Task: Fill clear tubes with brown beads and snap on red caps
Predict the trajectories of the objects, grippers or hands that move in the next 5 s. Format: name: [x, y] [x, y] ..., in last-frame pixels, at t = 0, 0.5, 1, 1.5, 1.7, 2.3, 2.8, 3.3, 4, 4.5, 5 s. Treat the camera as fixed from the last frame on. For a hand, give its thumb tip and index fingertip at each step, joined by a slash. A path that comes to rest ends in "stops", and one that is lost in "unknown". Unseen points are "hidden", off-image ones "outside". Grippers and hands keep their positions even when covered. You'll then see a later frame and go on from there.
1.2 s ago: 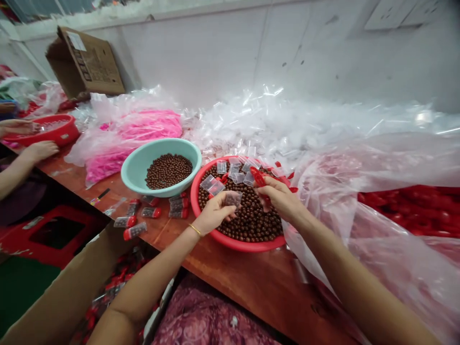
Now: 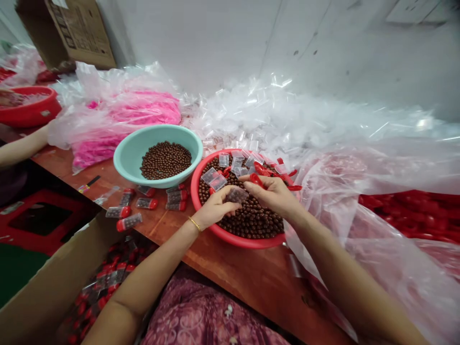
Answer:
clear plastic tube: [237, 196] [234, 194] [230, 195] [225, 198] [227, 197] [228, 200] [232, 204] [234, 214] hidden hidden hidden
red cap: [255, 179] [245, 177] [243, 187] [241, 197] [245, 186] [234, 193] [239, 202] [239, 212] hidden hidden hidden
clear plastic tube: [218, 182] [218, 182] [218, 182] [218, 182] [218, 182] [218, 182] [218, 182] [218, 182] [219, 179] [201, 186] [216, 189]

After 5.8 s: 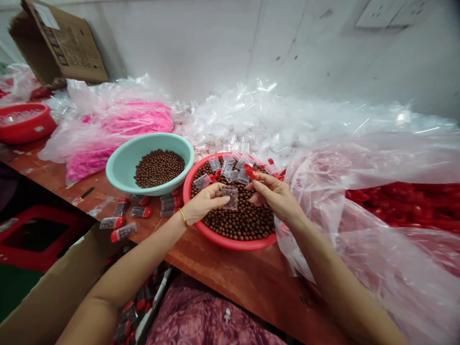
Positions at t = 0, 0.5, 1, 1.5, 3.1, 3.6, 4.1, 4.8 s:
clear plastic tube: [230, 198] [227, 197] [226, 201] [217, 200] hidden hidden hidden hidden
red cap: [250, 172] [243, 175] [227, 186] [217, 187] hidden hidden hidden hidden
clear plastic tube: [203, 181] [203, 181] [203, 181] [203, 181] [203, 181] hidden hidden [229, 193]
red cap: hidden hidden hidden hidden [256, 178] [250, 185] [253, 181] [255, 174]
left hand: [233, 200]/[231, 192] [232, 205]/[234, 194] [231, 206]/[234, 194] [228, 205]/[227, 195] [132, 254]/[134, 244] unknown
right hand: [252, 182]/[250, 180] [244, 183]/[242, 184] [232, 196]/[222, 191] [220, 198]/[214, 184] [255, 182]/[259, 182] [249, 192]/[249, 189] [253, 190]/[251, 188] [256, 187]/[255, 184]

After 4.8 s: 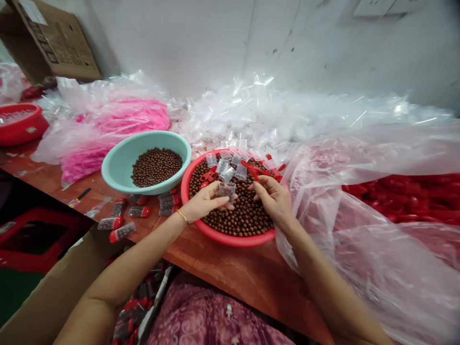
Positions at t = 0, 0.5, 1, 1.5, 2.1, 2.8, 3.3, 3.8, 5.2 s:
clear plastic tube: [227, 191] [219, 191] [227, 198] [219, 201] [217, 194] [172, 210] hidden hidden hidden
red cap: [252, 171] [244, 170] [225, 182] [220, 190] [222, 185] [179, 206] hidden hidden hidden
clear plastic tube: [227, 173] [227, 173] [227, 173] [227, 173] [227, 173] [227, 173] [227, 173] [229, 179] [228, 202]
left hand: [233, 199]/[232, 192] [228, 202]/[227, 193] [232, 208]/[233, 201] [228, 206]/[229, 202] [225, 194]/[226, 196] [181, 215]/[179, 197] [133, 268]/[139, 263] [227, 173]/[235, 177] [234, 205]/[232, 203]
right hand: [254, 184]/[253, 181] [245, 181]/[244, 178] [232, 190]/[223, 189] [223, 203]/[216, 187] [215, 209]/[216, 178] [244, 191]/[238, 174] [260, 188]/[258, 184] [260, 190]/[255, 187] [252, 190]/[249, 187]

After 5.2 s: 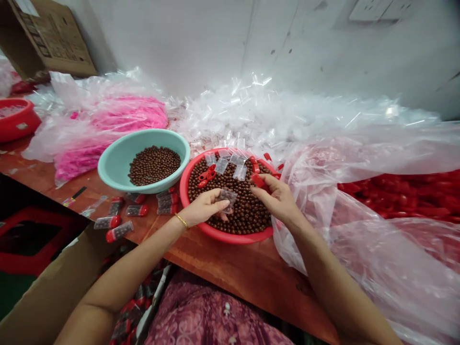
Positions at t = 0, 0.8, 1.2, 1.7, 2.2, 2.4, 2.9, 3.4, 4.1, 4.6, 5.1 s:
clear plastic tube: [227, 199] [227, 200] [226, 203] [227, 196] [224, 203] [222, 202] [227, 215] [155, 247] hidden hidden hidden
red cap: [257, 180] [237, 185] [240, 196] [234, 188] [229, 196] [225, 193] [232, 212] [162, 241] hidden hidden hidden
clear plastic tube: [240, 172] [240, 172] [240, 172] [240, 172] [240, 172] [240, 172] [240, 172] [240, 172] [240, 172] [229, 185] [218, 198]
left hand: [234, 203]/[231, 201] [231, 204]/[230, 207] [230, 205]/[229, 208] [231, 200]/[232, 200] [234, 209]/[229, 206] [235, 210]/[228, 204] [227, 222]/[229, 216] [170, 245]/[165, 243] [234, 172]/[244, 173] [207, 200]/[209, 191] [217, 198]/[212, 199]
right hand: [251, 188]/[248, 185] [234, 192]/[231, 192] [237, 206]/[235, 204] [241, 188]/[229, 185] [232, 204]/[221, 192] [228, 191]/[221, 189] [221, 175]/[209, 167] [267, 175]/[262, 172] [261, 182]/[256, 181] stops

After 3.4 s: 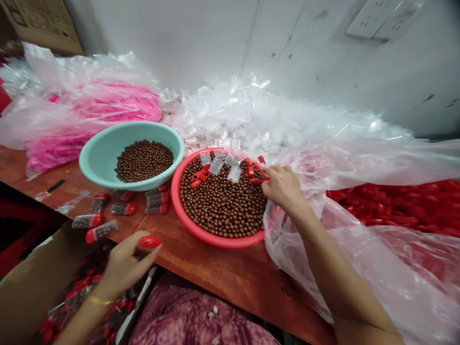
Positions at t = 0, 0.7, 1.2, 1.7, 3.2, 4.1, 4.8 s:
clear plastic tube: [234, 173] [235, 173] [223, 186] [212, 198] [218, 197] [210, 197] [216, 210]
red cap: [257, 180] [249, 181] [250, 180] [251, 179] [244, 179] [216, 190] [222, 209]
left hand: [158, 247]/[153, 245] [230, 173]/[238, 175] [200, 201]/[203, 191] [210, 198]/[204, 200] [225, 206]/[224, 197] [223, 205]/[219, 197] [216, 218]/[215, 213]
right hand: [261, 178]/[257, 175] [256, 185]/[251, 183] [257, 185]/[252, 182] [258, 185]/[254, 182] [241, 180]/[241, 178] [224, 204]/[215, 190] [213, 179]/[205, 167]

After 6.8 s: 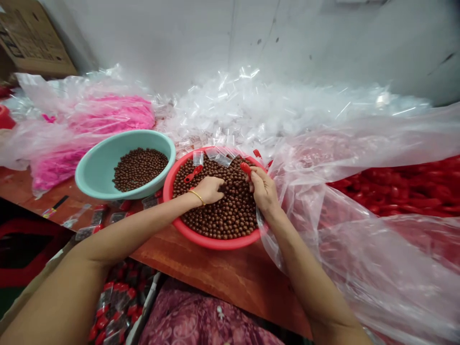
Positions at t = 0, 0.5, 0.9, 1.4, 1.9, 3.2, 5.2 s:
clear plastic tube: [210, 177] [212, 189] [208, 197] [209, 202] [200, 204] [207, 218] hidden
red cap: hidden hidden [241, 167] [224, 183] [211, 195] [215, 213] hidden
left hand: [220, 194]/[222, 194] [217, 196]/[219, 186] [210, 206]/[214, 194] [215, 210]/[217, 201] [208, 207]/[212, 200] [212, 227]/[209, 223] [207, 161]/[199, 161]

